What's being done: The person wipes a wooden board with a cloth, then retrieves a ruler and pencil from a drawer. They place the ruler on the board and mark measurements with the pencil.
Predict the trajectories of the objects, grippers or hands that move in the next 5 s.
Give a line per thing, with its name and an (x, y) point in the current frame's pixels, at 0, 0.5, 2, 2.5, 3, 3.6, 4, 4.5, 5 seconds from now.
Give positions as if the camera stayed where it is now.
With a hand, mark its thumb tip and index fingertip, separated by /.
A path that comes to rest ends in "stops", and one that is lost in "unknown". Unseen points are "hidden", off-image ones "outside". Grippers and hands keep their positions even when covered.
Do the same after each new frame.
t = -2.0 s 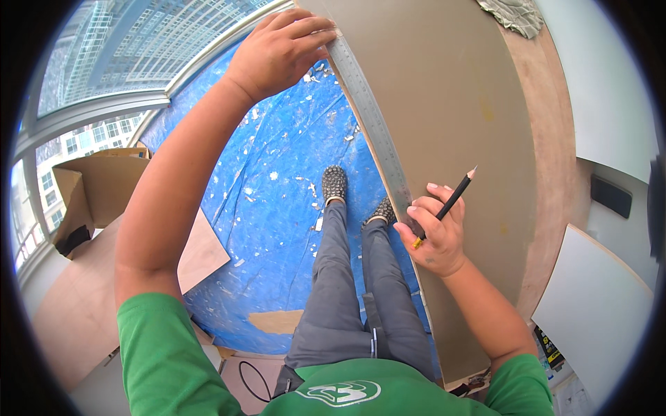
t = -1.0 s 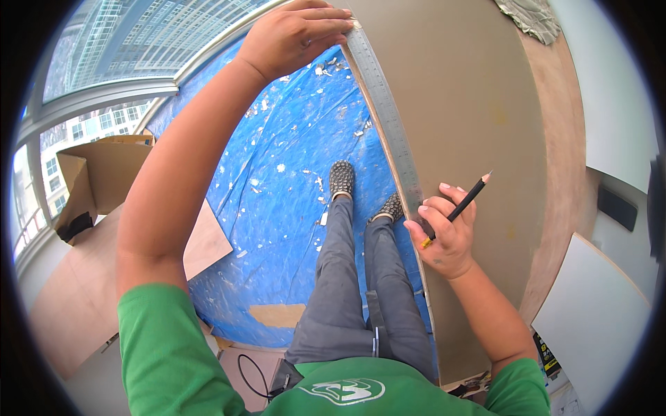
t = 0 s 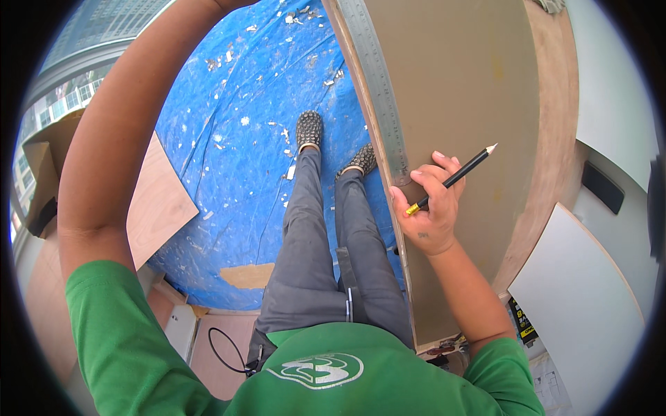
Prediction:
black pencil with yellow end: (452, 180) (451, 175) (445, 177) (445, 176) (447, 177) (447, 175) (471, 200) (439, 202) (430, 212)
steel ruler with taped end: (380, 78) (380, 76) (371, 61) (372, 62) (371, 59) (374, 62) (379, 76) (381, 81) (380, 83)
left hand: outside outside (351, 17)/outside (359, 52)/outside (365, 60)/outside (364, 60)/outside (362, 80)/outside stops
right hand: (397, 188)/(415, 173) (394, 183)/(415, 168) (392, 183)/(409, 170) (392, 183)/(411, 171) (394, 183)/(411, 169) (394, 183)/(411, 170) (412, 218)/(430, 195) (442, 228)/(444, 204) (438, 231)/(438, 211)

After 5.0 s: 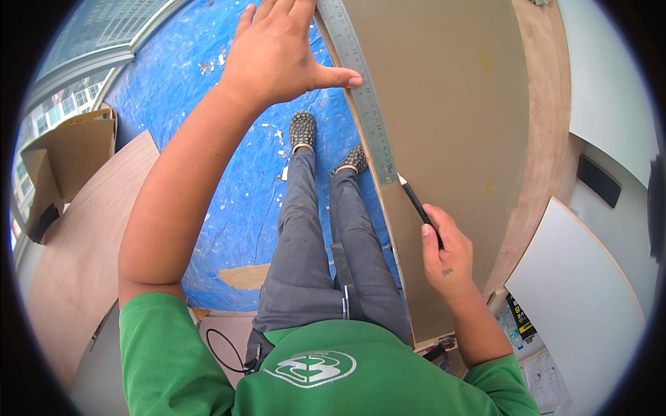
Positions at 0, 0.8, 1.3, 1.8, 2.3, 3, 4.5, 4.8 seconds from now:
black pencil with yellow end: (419, 209) (384, 66) outside (397, 90) (427, 214) (415, 212) (409, 191) (402, 153)
steel ruler with taped end: (363, 82) (358, 68) (359, 67) (360, 67) (358, 75) (357, 84) hidden (354, 66)
right hand: (427, 228)/(428, 208) (400, 91)/(396, 73) (370, 5)/(369, 4) (410, 114)/(405, 95) (432, 234)/(435, 212) (419, 228)/(422, 219) (416, 211)/(419, 199) (408, 174)/(410, 163)

